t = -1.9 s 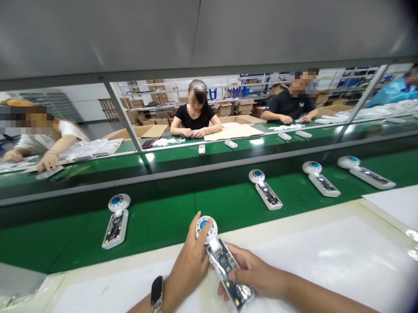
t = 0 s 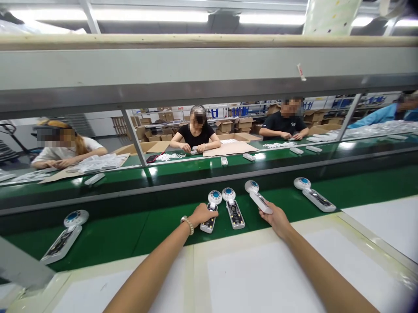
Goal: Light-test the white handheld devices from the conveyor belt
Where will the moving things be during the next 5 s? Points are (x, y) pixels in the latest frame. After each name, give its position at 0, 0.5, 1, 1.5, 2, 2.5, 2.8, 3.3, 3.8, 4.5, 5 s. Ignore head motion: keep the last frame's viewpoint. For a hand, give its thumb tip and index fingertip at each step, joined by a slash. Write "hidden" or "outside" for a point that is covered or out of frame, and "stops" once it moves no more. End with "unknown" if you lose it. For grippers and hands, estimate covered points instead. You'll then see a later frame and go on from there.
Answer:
white handheld device with round blue head: (211, 212) (189, 225) (188, 227) (188, 227) (189, 227) (190, 227) (190, 227) (192, 228) (193, 227) (193, 228) (183, 233)
white handheld device with round blue head: (259, 198) (228, 203) (219, 212) (222, 214) (223, 216) (225, 218) (226, 218) (226, 220) (220, 228) (221, 229) (233, 232)
left hand: (219, 214)/(212, 212) (201, 230)/(199, 223) (204, 239)/(203, 227) (205, 241)/(206, 227) (205, 238)/(204, 225) (205, 239)/(205, 225) (204, 239)/(205, 225) (204, 239)/(204, 225) (205, 246)/(206, 226) (205, 245)/(207, 226) (186, 213)/(197, 220)
right hand: (263, 200)/(259, 202) (240, 216)/(240, 207) (237, 219)/(236, 213) (237, 221)/(236, 214) (236, 222)/(235, 214) (236, 223)/(235, 214) (236, 222)/(235, 215) (236, 225)/(235, 214) (231, 241)/(231, 220) (233, 242)/(229, 219) (249, 212)/(237, 227)

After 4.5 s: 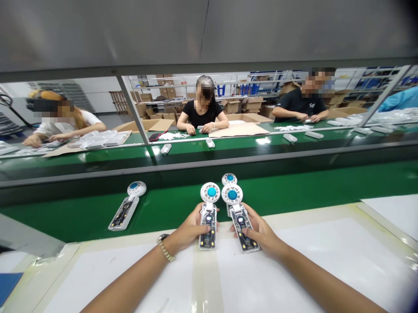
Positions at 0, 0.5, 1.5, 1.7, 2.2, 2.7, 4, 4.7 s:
white handheld device with round blue head: (208, 217) (195, 219) (111, 211) stops
white handheld device with round blue head: (240, 218) (254, 222) (243, 189) stops
white handheld device with round blue head: (229, 183) (229, 183) (203, 200) (229, 211) (219, 240) (220, 242) (219, 242) (219, 239)
left hand: (214, 228)/(215, 209) (193, 194)/(204, 202) (202, 211)/(196, 196) (225, 244)/(221, 209) (212, 219)/(214, 202) stops
right hand: (244, 227)/(238, 203) (262, 197)/(248, 212) (227, 218)/(223, 206) (228, 211)/(224, 202) (218, 239)/(213, 229) (217, 240)/(212, 230) (222, 253)/(212, 229) (220, 249)/(212, 227)

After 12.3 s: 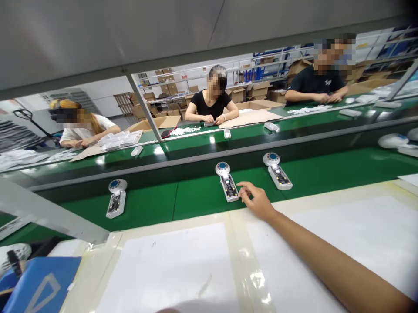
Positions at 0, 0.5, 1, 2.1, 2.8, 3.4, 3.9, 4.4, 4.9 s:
white handheld device with round blue head: (227, 182) (227, 182) (200, 184) (217, 197) stops
white handheld device with round blue head: (278, 171) (278, 171) (252, 176) (235, 186) (238, 185) stops
right hand: (242, 193)/(237, 187) (253, 182)/(250, 176) (248, 180)/(252, 177) (235, 192)/(233, 183) (235, 191)/(232, 184) (235, 191)/(233, 184) (235, 194)/(232, 184) stops

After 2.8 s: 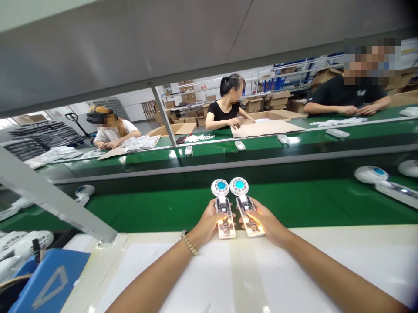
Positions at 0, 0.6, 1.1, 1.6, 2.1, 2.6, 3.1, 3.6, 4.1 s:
white handheld device with round blue head: (223, 210) (225, 211) (224, 211) (224, 212) (225, 212) (224, 213) (215, 222) (208, 200) (108, 214)
white handheld device with round blue head: (247, 207) (248, 208) (247, 209) (247, 208) (248, 209) (249, 211) (260, 220) (163, 215) (163, 215)
white handheld device with round blue head: (391, 188) (391, 188) (391, 188) (391, 188) (391, 188) (391, 188) (391, 188) (281, 192) (273, 196)
white handheld device with round blue head: (410, 170) (410, 170) (410, 170) (410, 170) (410, 170) (410, 170) (410, 170) (410, 170) (325, 196)
left hand: (231, 215)/(225, 202) (232, 218)/(226, 204) (231, 219)/(225, 204) (232, 221)/(225, 204) (232, 221)/(226, 204) (228, 211)/(226, 205) (212, 196)/(223, 214) (218, 209)/(213, 195) (240, 229)/(246, 220)
right hand: (244, 208)/(242, 199) (245, 208)/(243, 198) (245, 211)/(242, 199) (245, 213)/(243, 198) (245, 213)/(243, 198) (246, 214)/(242, 202) (253, 197)/(246, 210) (292, 187)/(283, 186) (298, 193)/(302, 192)

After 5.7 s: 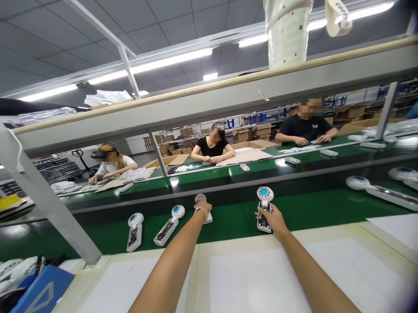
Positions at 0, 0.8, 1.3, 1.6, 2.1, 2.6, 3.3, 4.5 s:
white handheld device with round blue head: hidden (187, 214) (195, 223) (194, 225) stops
white handheld device with round blue head: (265, 210) (256, 213) (204, 219) (189, 214) (180, 213) stops
right hand: (258, 207)/(263, 204) (257, 210)/(260, 207) (221, 223)/(224, 215) (212, 224)/(215, 217) (208, 225)/(211, 217) (208, 226)/(211, 219) (208, 229)/(211, 218) (208, 230)/(211, 217)

